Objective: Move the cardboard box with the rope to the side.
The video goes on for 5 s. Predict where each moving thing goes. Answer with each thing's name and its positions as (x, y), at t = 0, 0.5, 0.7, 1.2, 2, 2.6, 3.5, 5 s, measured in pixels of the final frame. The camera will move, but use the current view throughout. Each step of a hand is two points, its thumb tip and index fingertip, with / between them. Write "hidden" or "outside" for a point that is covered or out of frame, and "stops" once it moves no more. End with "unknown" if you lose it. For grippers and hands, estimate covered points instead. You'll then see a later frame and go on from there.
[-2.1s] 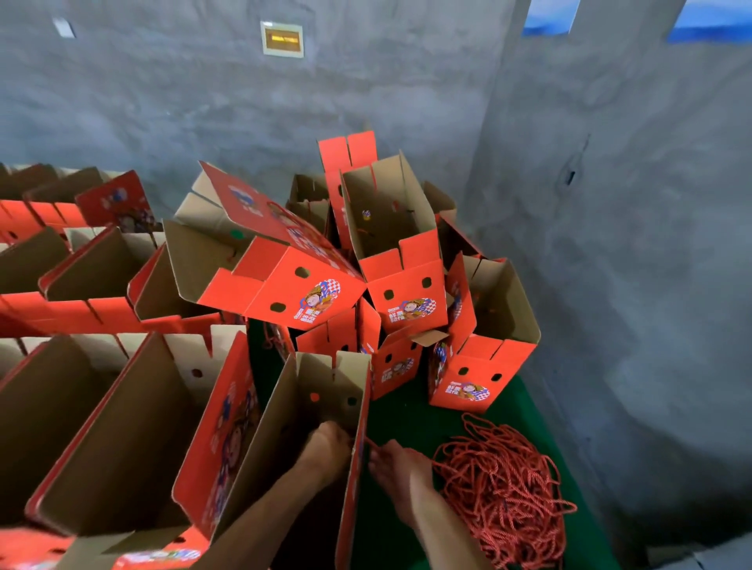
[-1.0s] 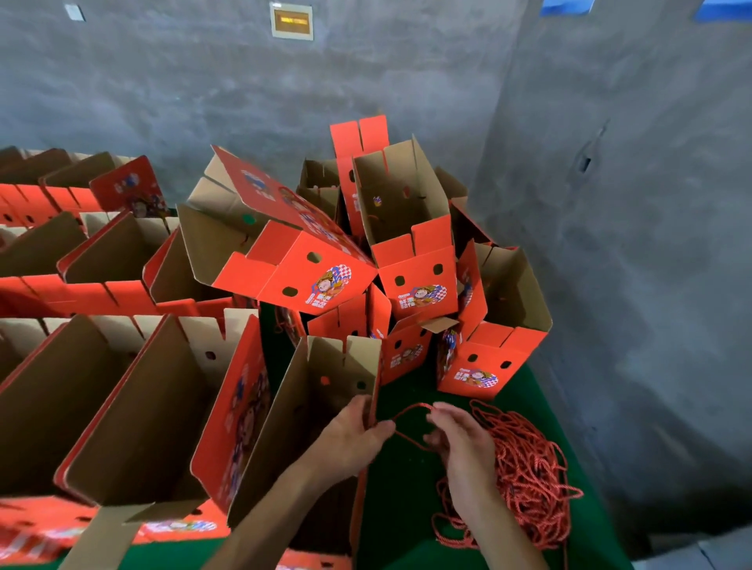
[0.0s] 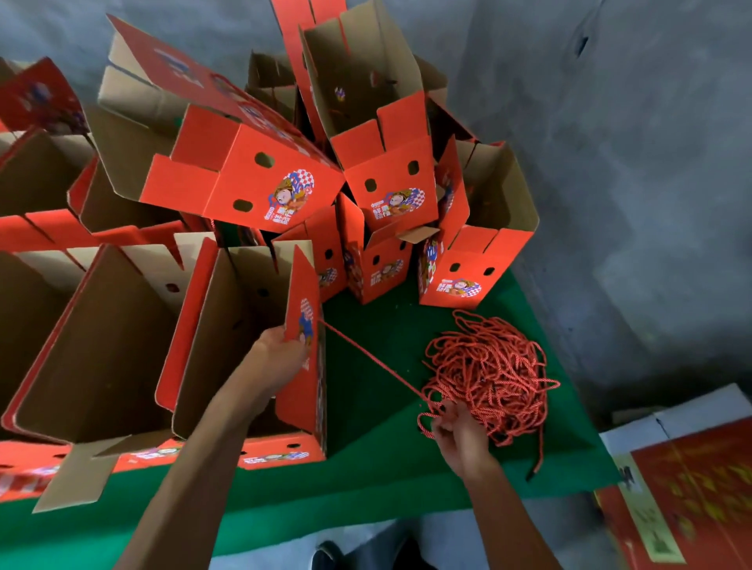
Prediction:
red cardboard fruit box: (259, 358) (261, 358) (258, 361) (260, 362) (255, 361) (255, 360) (266, 361) (277, 319)
short red rope handle: (376, 361) (350, 363) (342, 380) (327, 356) (327, 354) (321, 345) (331, 352) hidden
left hand: (307, 344)/(313, 342) (301, 354)/(298, 352) (298, 355)/(296, 355) (297, 353)/(295, 357) (306, 363)/(316, 392) (303, 387)/(310, 394) (315, 391)/(313, 372) (314, 346)/(334, 344)
right hand: (453, 410)/(440, 408) (406, 349)/(391, 383) (374, 360)/(373, 392) (327, 383)/(325, 388) (323, 384)/(325, 391) (318, 367)/(322, 375) (318, 385)/(314, 377) (326, 367)/(344, 356)

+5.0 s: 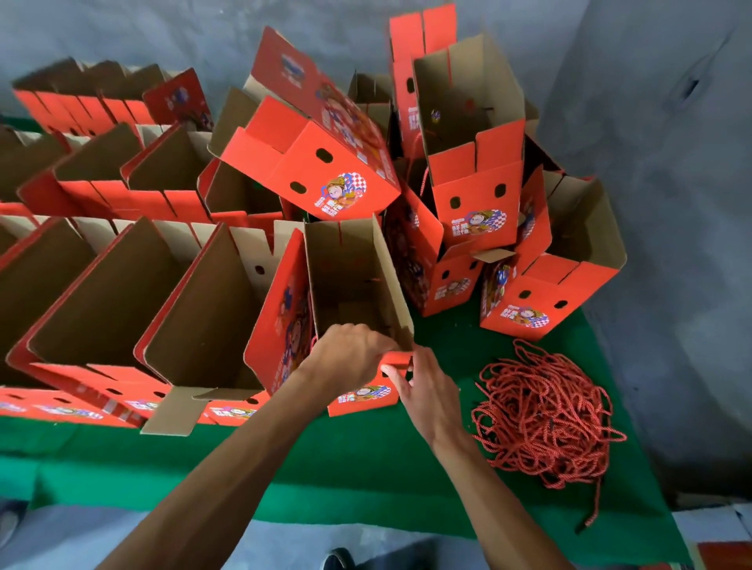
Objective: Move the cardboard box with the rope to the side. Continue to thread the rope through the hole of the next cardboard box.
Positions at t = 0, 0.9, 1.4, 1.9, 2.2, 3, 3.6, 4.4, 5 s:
red cardboard fruit box: (353, 311) (352, 310) (355, 320) (411, 329) (444, 264) outside outside (386, 62) (386, 62)
red cardboard fruit box: (223, 323) (223, 323) (223, 323) (223, 323) (223, 323) (223, 323) (223, 323) (245, 340) (328, 375)
left hand: (384, 342)/(401, 344) (374, 339)/(388, 339) (353, 308)/(322, 268) (391, 255)/(367, 228) (444, 202)/(365, 121) (331, 18)/outside (303, 76)/(300, 54) (311, 293)/(312, 297) (406, 325)/(401, 330)
right hand: (388, 365)/(405, 359) (372, 357)/(399, 364) (395, 328)/(393, 328) (477, 257)/(469, 292) (570, 133)/(533, 194) outside outside (465, 71)/(456, 66) (477, 325)/(467, 333)

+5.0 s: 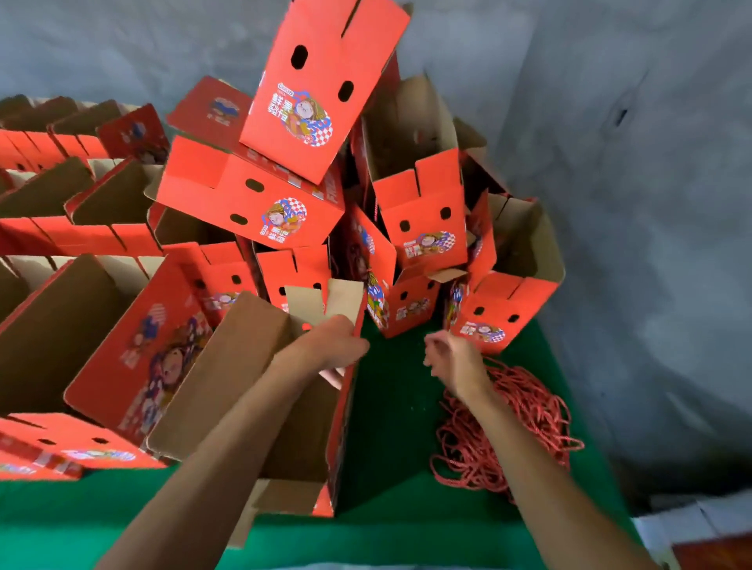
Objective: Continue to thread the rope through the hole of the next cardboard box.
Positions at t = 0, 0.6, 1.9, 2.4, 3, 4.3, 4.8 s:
red cardboard fruit box: (273, 405) (270, 406) (291, 405) (294, 397) (301, 392) (295, 400) (288, 404)
short red rope handle: hidden hidden hidden (384, 437) (437, 437) (446, 432) (441, 438)
left hand: (359, 348)/(356, 353) (346, 362)/(351, 354) (347, 369)/(346, 376) (347, 372)/(346, 381) (338, 377)/(338, 389) (319, 329)/(351, 366) unknown
right hand: (433, 344)/(423, 352) (431, 474)/(439, 468) (397, 403)/(401, 393) (379, 436)/(398, 437) (374, 396)/(374, 392) (373, 379)/(373, 387) (374, 399)/(376, 405)

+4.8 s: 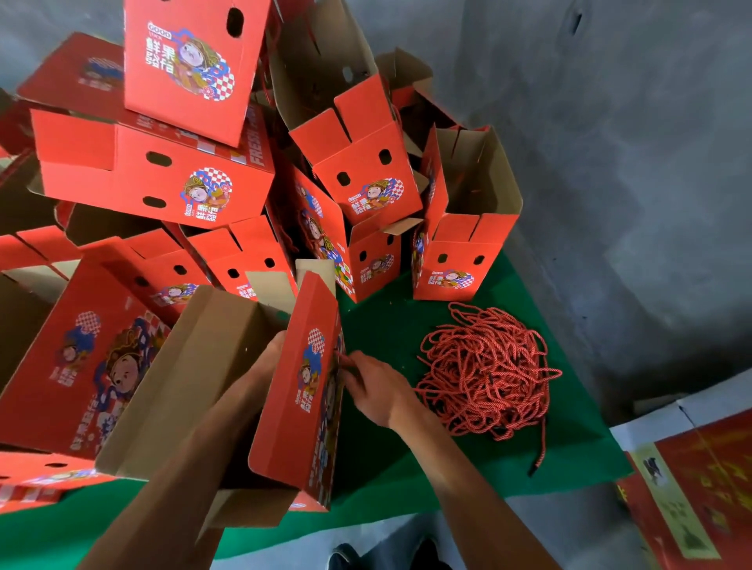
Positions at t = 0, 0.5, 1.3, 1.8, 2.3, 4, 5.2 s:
red cardboard fruit box: (232, 395) (230, 399) (227, 401) (212, 391) (217, 395) (236, 390) (328, 375)
short red rope handle: (416, 394) (358, 346) (360, 391) (314, 377) (315, 381) (330, 375) hidden
right hand: (341, 368)/(346, 373) (358, 332)/(367, 358) (345, 428)/(345, 424) (288, 421)/(296, 426) (294, 424)/(301, 424) (417, 366)/(417, 358) unknown

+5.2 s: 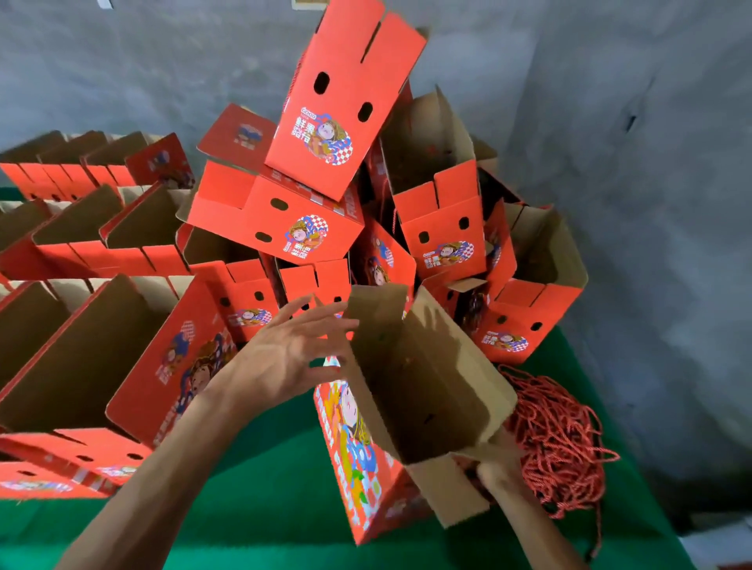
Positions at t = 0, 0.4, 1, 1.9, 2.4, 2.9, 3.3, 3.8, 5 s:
red cardboard fruit box: (405, 411) (367, 391) (327, 455) (345, 455) (325, 453) (321, 454) (338, 454) (331, 448) (305, 410)
short red rope handle: hidden hidden hidden hidden (483, 432) (484, 430) (480, 432) (379, 422) (410, 444)
left hand: (347, 372)/(345, 366) (360, 351)/(345, 352) (349, 359)/(333, 359) (376, 385)/(387, 387) (367, 381)/(365, 393) (375, 366)/(379, 397) (395, 404)/(402, 417) (376, 417)/(384, 428) (337, 403)/(345, 402)

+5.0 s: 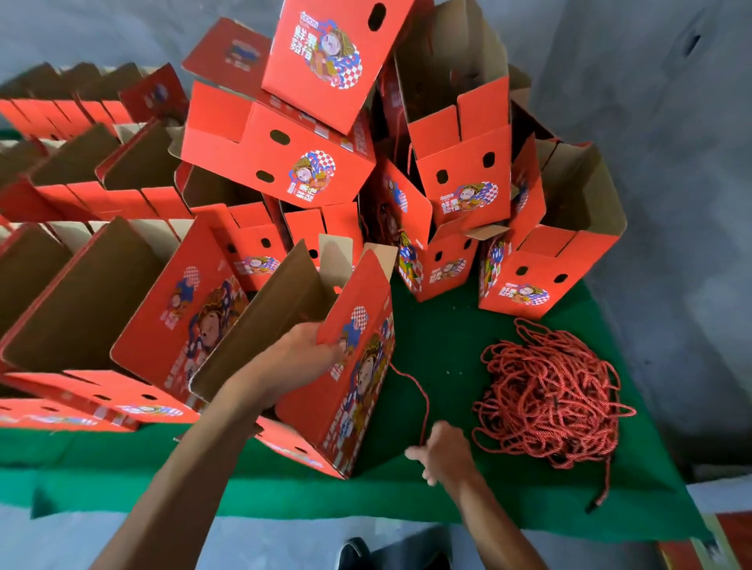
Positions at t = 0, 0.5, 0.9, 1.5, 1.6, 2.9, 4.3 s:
red cardboard fruit box: (311, 358) (316, 359) (337, 363) (328, 356) (328, 357) (315, 357) (464, 333)
short red rope handle: (419, 394) (400, 371) (420, 349) (414, 352) (408, 356) (381, 367) hidden
left hand: (344, 353)/(353, 351) (344, 357)/(344, 371) (373, 356)/(379, 364) (353, 360)/(358, 362) (353, 360)/(357, 364) (315, 340)/(336, 354) (538, 343)/(537, 369)
right hand: (408, 454)/(428, 453) (389, 418)/(388, 422) (428, 388)/(441, 404) (401, 384)/(396, 377) (394, 385)/(390, 378) (372, 377)/(369, 379) (526, 409)/(550, 406)

